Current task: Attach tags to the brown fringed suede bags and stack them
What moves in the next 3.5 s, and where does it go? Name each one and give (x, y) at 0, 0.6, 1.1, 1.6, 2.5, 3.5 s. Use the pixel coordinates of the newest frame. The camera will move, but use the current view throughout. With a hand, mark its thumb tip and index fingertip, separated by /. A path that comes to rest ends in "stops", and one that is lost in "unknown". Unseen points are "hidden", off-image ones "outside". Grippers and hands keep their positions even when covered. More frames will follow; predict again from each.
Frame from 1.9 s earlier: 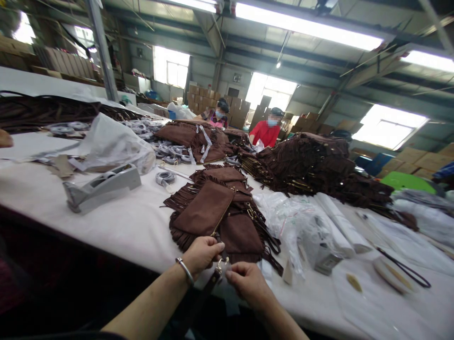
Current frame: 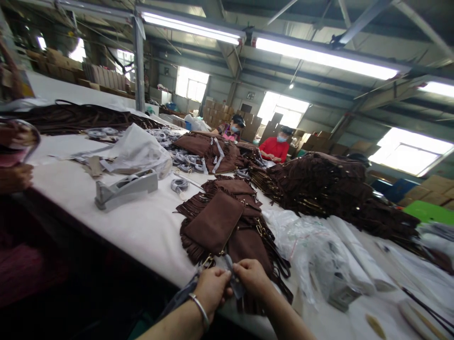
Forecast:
brown strap with gold clasp: (226, 281) (228, 279) (228, 277) (222, 296) (194, 273) (195, 274)
translucent white wrapping strip: (228, 274) (230, 268) (224, 260) (213, 265) (192, 274) (192, 271)
left hand: (233, 270)/(231, 278) (234, 259)/(232, 270) (232, 259)/(232, 263) unknown
right hand: (233, 265)/(234, 276) (234, 254)/(232, 262) (232, 256)/(227, 266) (232, 277)/(227, 268) (200, 266)/(200, 271) (203, 270)/(205, 277)

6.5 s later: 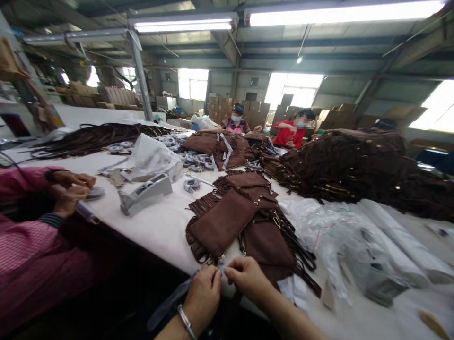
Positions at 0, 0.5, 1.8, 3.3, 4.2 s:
brown strap with gold clasp: (220, 270) (218, 269) (221, 275) (215, 280) (215, 283)
translucent white wrapping strip: (176, 298) (172, 300) (221, 274) (216, 290) (216, 294)
right hand: (227, 271)/(228, 280) (220, 267)/(223, 276) (223, 281)/(224, 277) (217, 275)/(221, 282) (215, 278)/(220, 287)

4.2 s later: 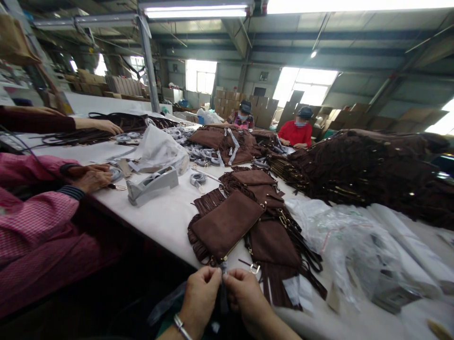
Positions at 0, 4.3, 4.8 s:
brown fringed suede bag: (226, 225) (254, 203) (251, 212)
brown strap with gold clasp: (222, 278) hidden (230, 245)
left hand: (222, 269)/(222, 279) (235, 220)/(242, 213) (229, 244)/(226, 237)
right hand: (222, 273)/(226, 282) (255, 252)/(254, 240) (248, 233)/(248, 240)

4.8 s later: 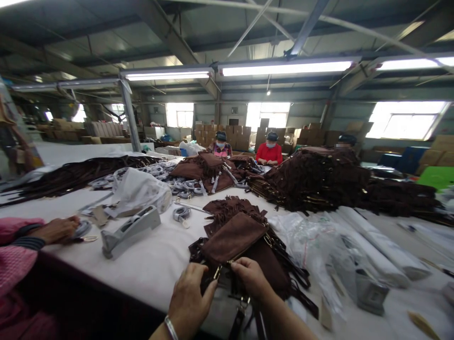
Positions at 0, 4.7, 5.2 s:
right hand: (230, 263)/(233, 271) (288, 238)/(291, 239) (313, 234)/(311, 238)

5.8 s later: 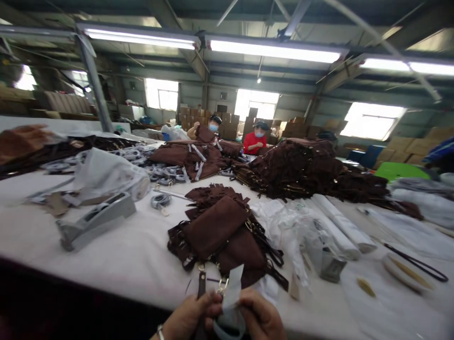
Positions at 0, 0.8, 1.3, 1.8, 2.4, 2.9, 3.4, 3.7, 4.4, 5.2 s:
brown strap with gold clasp: (201, 288) (191, 309) (194, 293) (197, 292) (196, 300) (197, 299) (197, 296) (203, 295) (206, 302) (198, 303)
translucent white wrapping strip: (231, 302) (217, 327) (216, 327) outside outside (204, 332) (211, 316) (218, 320) (210, 315) (197, 316)
left hand: (218, 291)/(218, 307) (202, 326)/(199, 333) (199, 286)/(202, 292) (206, 293)/(206, 296) (206, 316)/(201, 314) (199, 281)/(191, 298) (190, 266)/(189, 284) (198, 268)/(193, 281) (198, 285)/(202, 290) (193, 268)/(193, 273)
right hand: (242, 309)/(233, 311) (219, 302)/(222, 314) (216, 319)/(223, 326) (210, 325)/(215, 335) (199, 326)/(203, 332) (203, 309)/(208, 318) (205, 293)/(210, 300) (206, 288)/(211, 294) (205, 266)/(208, 277) (196, 299)/(197, 295)

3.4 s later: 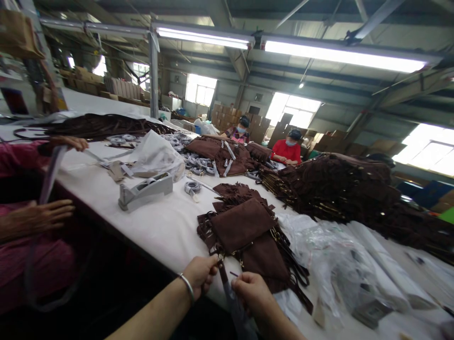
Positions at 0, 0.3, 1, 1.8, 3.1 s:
brown strap with gold clasp: (225, 281) (230, 283) (231, 290) (224, 288) (214, 286)
translucent white wrapping strip: (237, 304) (243, 310) (234, 303) (222, 299) (212, 294)
left hand: (222, 253)/(218, 268) (227, 257)/(221, 267) (227, 272)/(229, 277) (222, 255)/(221, 260) (220, 288)/(216, 301)
right hand: (232, 282)/(236, 289) (233, 277)/(238, 284) (233, 257)/(234, 268) (224, 283)/(223, 280) (227, 263)/(230, 261)

